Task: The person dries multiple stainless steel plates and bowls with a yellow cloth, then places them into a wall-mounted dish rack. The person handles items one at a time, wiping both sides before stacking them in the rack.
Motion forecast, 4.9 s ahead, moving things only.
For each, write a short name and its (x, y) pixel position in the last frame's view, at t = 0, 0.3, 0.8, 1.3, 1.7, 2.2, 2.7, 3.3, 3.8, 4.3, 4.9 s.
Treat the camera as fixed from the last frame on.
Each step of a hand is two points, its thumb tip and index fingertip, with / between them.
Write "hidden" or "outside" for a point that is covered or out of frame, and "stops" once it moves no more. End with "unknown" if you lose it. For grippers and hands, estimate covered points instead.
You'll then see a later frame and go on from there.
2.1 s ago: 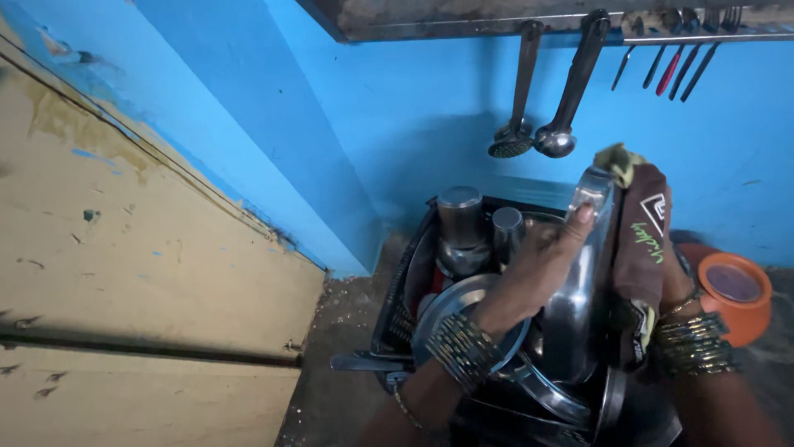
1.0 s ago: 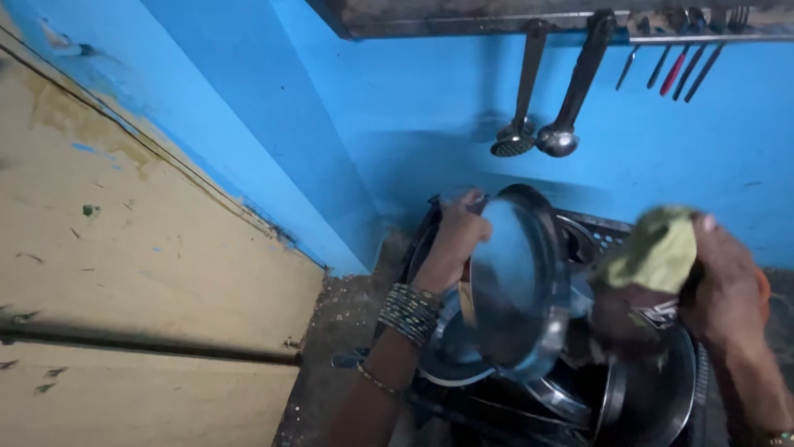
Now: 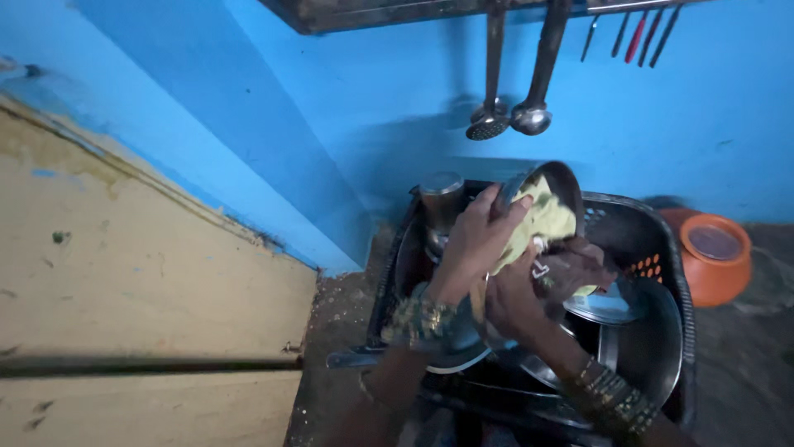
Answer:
steel plate with upright rim: (527, 248) (537, 251) (517, 219) (491, 215) (505, 235) (598, 216) (583, 222) (597, 226) (590, 232) (509, 225) (543, 246)
yellow and brown cloth: (552, 242) (597, 217) (529, 297) (556, 272) (580, 293) (661, 178) (627, 197) (637, 196) (625, 180) (546, 263) (588, 226)
left hand: (533, 198)/(514, 186) (527, 206)/(509, 180) (470, 194)/(458, 178) (508, 211)/(450, 182) (462, 191)/(430, 166) (572, 262)/(565, 247) (584, 256)/(570, 248) (590, 284)/(585, 260) (599, 278)/(591, 276) (518, 193)/(521, 203) (532, 183)/(532, 237)
right hand: (474, 279)/(478, 250) (546, 218)/(551, 197) (506, 330)/(506, 295) (528, 290)/(530, 274) (559, 304)/(570, 281) (703, 129)/(683, 132) (660, 150)/(632, 154) (650, 147)/(627, 152) (640, 125)/(615, 139) (548, 287)/(537, 267) (622, 155)/(598, 161)

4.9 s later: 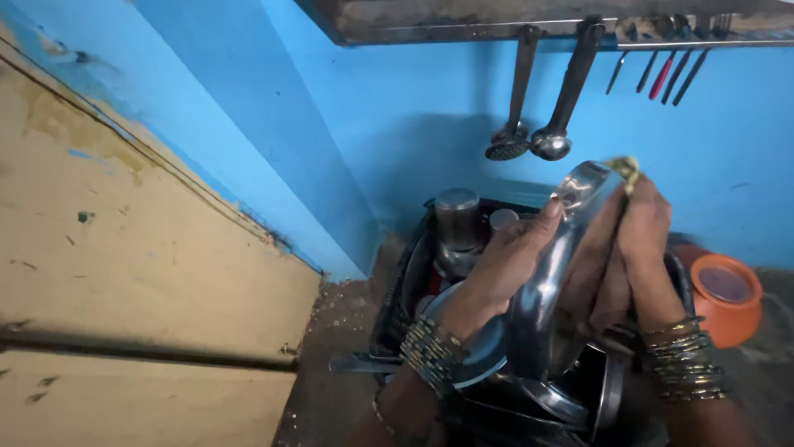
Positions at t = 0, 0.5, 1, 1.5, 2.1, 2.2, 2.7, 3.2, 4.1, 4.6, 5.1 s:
steel plate with upright rim: (558, 264) (589, 250) (516, 278) (534, 278) (530, 265) (523, 257) (474, 249) (433, 262) (424, 278) (420, 282) (410, 263)
yellow and brown cloth: (604, 248) (658, 294) (590, 263) (568, 247) (601, 344) (598, 352) (614, 393) (589, 387) stops
steel plate with wide rim: (465, 335) (465, 335) (465, 335) (465, 335) (465, 335) (465, 335) (465, 335) (441, 328) (411, 301) (440, 300) (558, 239)
left hand: (557, 201)/(551, 253) (488, 218)/(476, 226) (474, 230)/(482, 203) (483, 223)/(505, 209) (477, 209)/(483, 194) (467, 210)/(475, 193) (430, 214)/(424, 195) (375, 252)/(368, 236) (361, 271)/(364, 255) (356, 275)/(360, 257) (344, 261)/(345, 247)
right hand: (644, 182)/(618, 186) (732, 253)/(707, 250) (639, 244)/(606, 271) (515, 253)/(509, 236) (557, 317)/(570, 314) (552, 326)/(564, 322) (574, 374)/(584, 346) (515, 321)/(527, 309) (509, 310)/(527, 310) (551, 299)/(559, 284) (681, 263)/(693, 245)

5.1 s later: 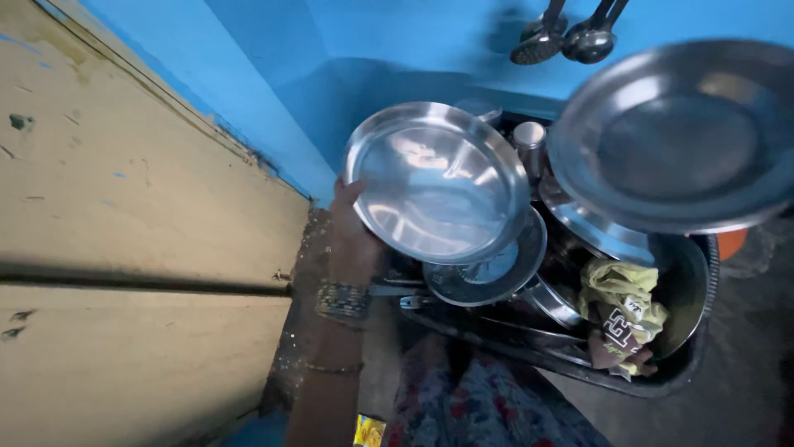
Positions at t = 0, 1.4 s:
steel plate with wide rim: (682, 139) (468, 181)
left hand: (363, 182)/(360, 166) (402, 207)/(394, 187)
right hand: (747, 179)/(761, 159) (566, 171)/(550, 174)

